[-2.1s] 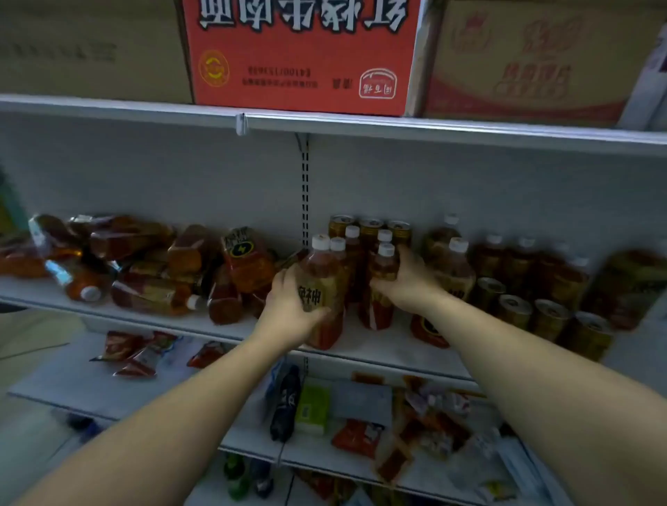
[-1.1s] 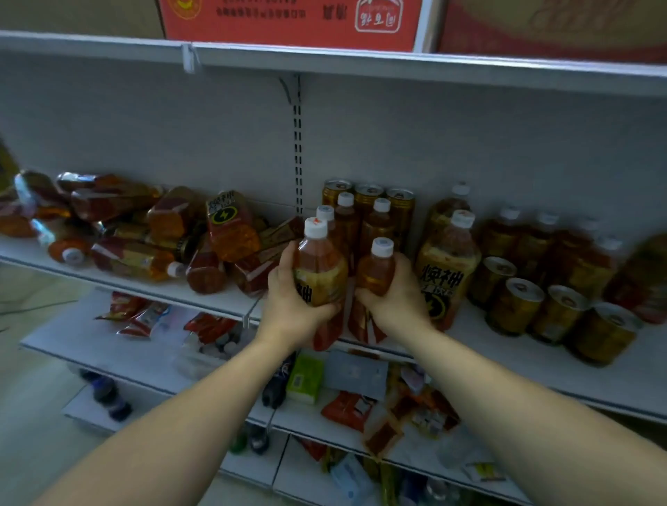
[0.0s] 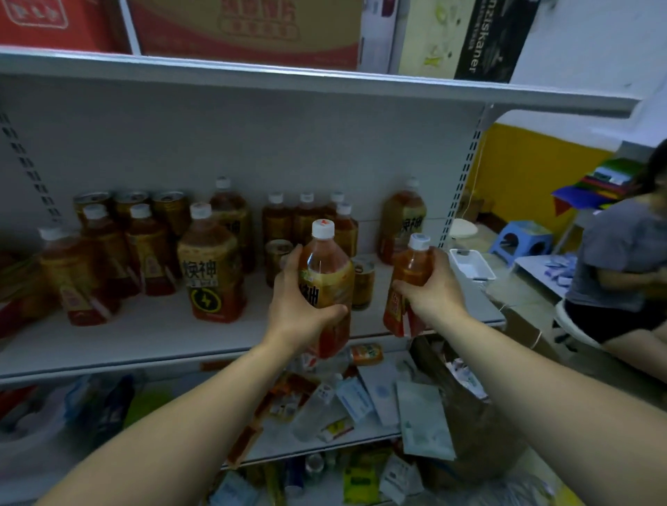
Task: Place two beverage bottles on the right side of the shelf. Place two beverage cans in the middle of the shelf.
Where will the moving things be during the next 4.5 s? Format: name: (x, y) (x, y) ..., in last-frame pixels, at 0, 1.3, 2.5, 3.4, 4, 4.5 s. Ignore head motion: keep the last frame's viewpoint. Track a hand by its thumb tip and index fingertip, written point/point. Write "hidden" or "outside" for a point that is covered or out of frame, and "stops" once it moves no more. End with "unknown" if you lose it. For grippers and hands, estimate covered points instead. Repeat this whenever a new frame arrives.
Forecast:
large yellow-label energy drink bottle: (325, 288) (282, 287) (443, 268) (433, 230) (436, 222) (437, 228)
small amber drink bottle: (410, 286) (342, 279) stops
left hand: (351, 307)/(301, 242) (319, 297)/(256, 248) (432, 326)/(413, 296) (436, 312)/(402, 291) (420, 322)/(403, 293) (331, 317)/(321, 297)
right hand: (394, 277)/(418, 250) (330, 280)/(350, 247) (447, 241)/(452, 230) (441, 228)/(457, 199) (423, 227)/(448, 197) (325, 279)/(326, 254)

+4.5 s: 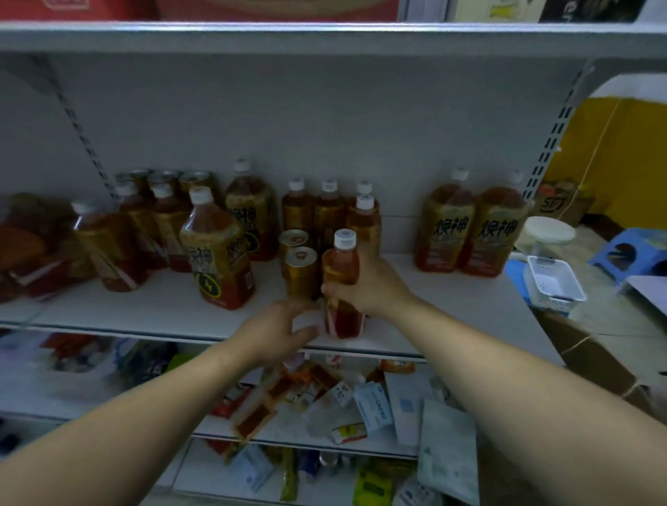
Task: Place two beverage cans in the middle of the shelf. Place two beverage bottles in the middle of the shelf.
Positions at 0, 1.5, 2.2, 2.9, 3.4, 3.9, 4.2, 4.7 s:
small amber drink bottle: (344, 285) (416, 278) stops
gold drink can: (301, 273) (289, 301) (140, 317) (135, 293) (152, 293) stops
gold drink can: hidden (357, 302) (205, 313) (159, 279) (163, 277) stops
small amber drink bottle: (106, 247) (106, 247) (106, 247) (106, 247) (100, 231) (74, 219) (48, 186) (159, 266)
small amber drink bottle: (173, 227) (173, 227) (173, 227) (173, 227) (170, 219) (156, 210) (101, 183) (226, 268)
left hand: (320, 326)/(319, 300) (301, 310)/(279, 272) (141, 323)/(114, 291) (107, 298)/(95, 264) (104, 238)/(108, 225) (78, 219)/(80, 197) (45, 176)/(27, 133) (160, 254)/(166, 203)
right hand: (313, 284)/(330, 253) (346, 299)/(361, 267) (179, 318)/(210, 264) (132, 285)/(169, 245) (140, 214)/(191, 187) (131, 195)/(167, 176) (78, 155)/(111, 155) (214, 231)/(260, 201)

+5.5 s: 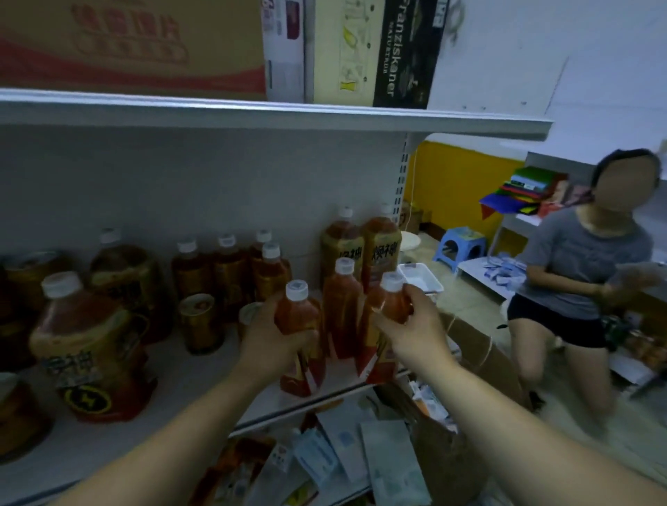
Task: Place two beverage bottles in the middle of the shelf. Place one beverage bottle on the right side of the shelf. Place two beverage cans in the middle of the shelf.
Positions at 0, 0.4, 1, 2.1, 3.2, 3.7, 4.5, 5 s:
small amber drink bottle: (299, 338) (298, 327) (297, 327) (292, 323) stops
small amber drink bottle: (382, 329) (367, 321) (341, 312) (328, 302) stops
large yellow-label energy drink bottle: (92, 349) (92, 349) (92, 349) (92, 353) (365, 355) (381, 281) (367, 266) (367, 266)
left hand: (315, 335)/(302, 298) (308, 334)/(291, 293) (321, 330)/(276, 286) (28, 406)/outside (263, 399)/(240, 373) (291, 382)/(253, 357) (307, 337)/(270, 288) (278, 347)/(266, 304)
right hand: (371, 313)/(378, 296) (350, 317)/(358, 283) (327, 316)/(338, 272) (60, 350)/(115, 293) (346, 347)/(376, 298) (374, 287)/(380, 247) (306, 284)/(319, 252) (282, 296)/(291, 282)

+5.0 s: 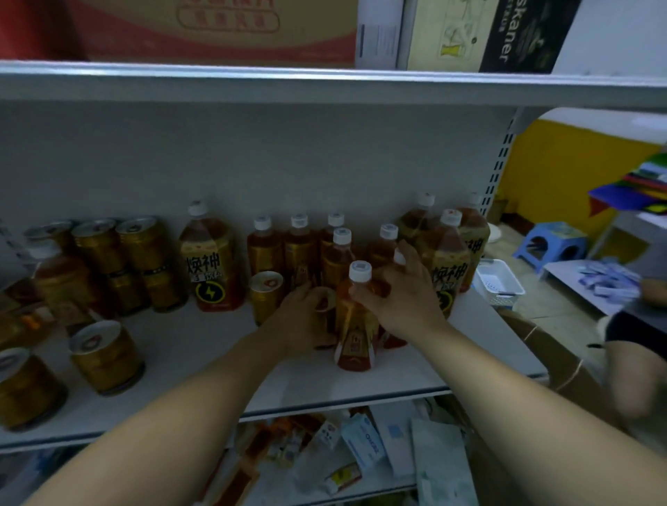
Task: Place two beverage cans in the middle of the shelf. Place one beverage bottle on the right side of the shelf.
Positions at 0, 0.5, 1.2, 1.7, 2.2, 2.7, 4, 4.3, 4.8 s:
gold drink can: (321, 317) (271, 341) (198, 352) (172, 374) (21, 428) (8, 395) (25, 378) (24, 359) (24, 359)
gold drink can: (268, 297) (268, 297) (262, 302) (222, 355) (147, 381) (93, 378) (77, 360) stops
small amber drink bottle: (68, 289) (68, 289) (68, 289) (68, 289) (68, 289) (68, 289) (31, 242) (87, 253) (155, 332)
left hand: (340, 336)/(331, 290) (273, 349)/(275, 316) (208, 358)/(197, 324) (182, 382)/(176, 340) (39, 434)/(18, 389) (13, 404)/(10, 328) (41, 357)/(49, 309) (45, 334)/(46, 290) (92, 351)/(101, 297)
right hand: (350, 288)/(360, 272) (343, 281)/(371, 246) (245, 302)/(268, 287) (198, 359)/(222, 331) (114, 389)/(152, 321) (47, 381)/(103, 312) outside/(22, 197) (50, 234)/(53, 219) (114, 317)/(129, 301)

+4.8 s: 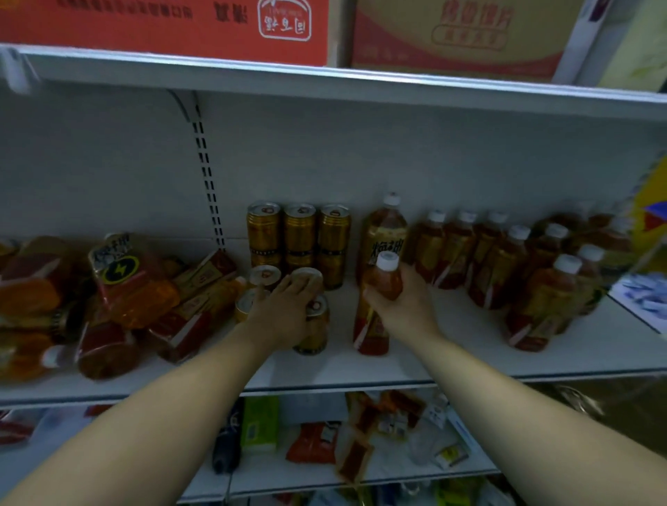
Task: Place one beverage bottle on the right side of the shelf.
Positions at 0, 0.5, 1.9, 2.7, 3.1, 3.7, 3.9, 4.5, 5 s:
small amber drink bottle: (378, 304) (451, 323) (460, 267) stops
large yellow-label energy drink bottle: (384, 236) (384, 236) (384, 236) (383, 242) (425, 283) (542, 330) (612, 330) (640, 295) outside
left hand: (325, 316)/(320, 271) (387, 345)/(381, 299) (409, 350)/(384, 319) (399, 353)/(371, 318) (409, 341)/(362, 296) (541, 370)/(514, 319) (619, 371)/(568, 316) (645, 333)/(591, 292) (655, 372)/(583, 333)
right hand: (364, 288)/(374, 275) (442, 309)/(466, 278) (461, 279)/(482, 241) (365, 240)/(387, 214) (406, 284)/(425, 242) (608, 333)/(607, 327) (622, 343)/(627, 327) (633, 344)/(625, 331) (652, 296)/(663, 257)

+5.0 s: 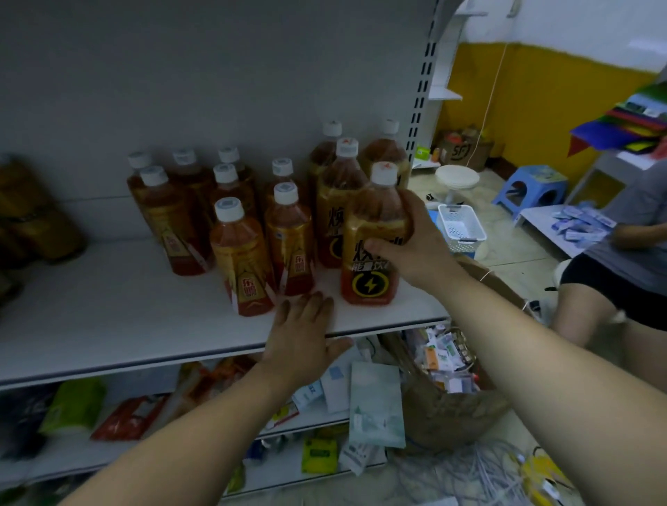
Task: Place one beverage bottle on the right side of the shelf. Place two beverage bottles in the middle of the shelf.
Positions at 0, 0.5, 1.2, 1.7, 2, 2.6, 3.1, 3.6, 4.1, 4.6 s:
large yellow-label energy drink bottle: (375, 236) (407, 220) (381, 202) (387, 193) stops
large yellow-label energy drink bottle: outside outside outside outside outside outside outside outside outside (22, 375)
left hand: (356, 333)/(330, 288) (352, 335)/(332, 291) (327, 330)/(319, 298) (42, 321)/(49, 280) outside outside outside outside outside outside
right hand: (366, 242)/(390, 191) (399, 224)/(422, 176) (361, 214)/(399, 162) (97, 198)/(141, 155) outside outside outside outside outside outside

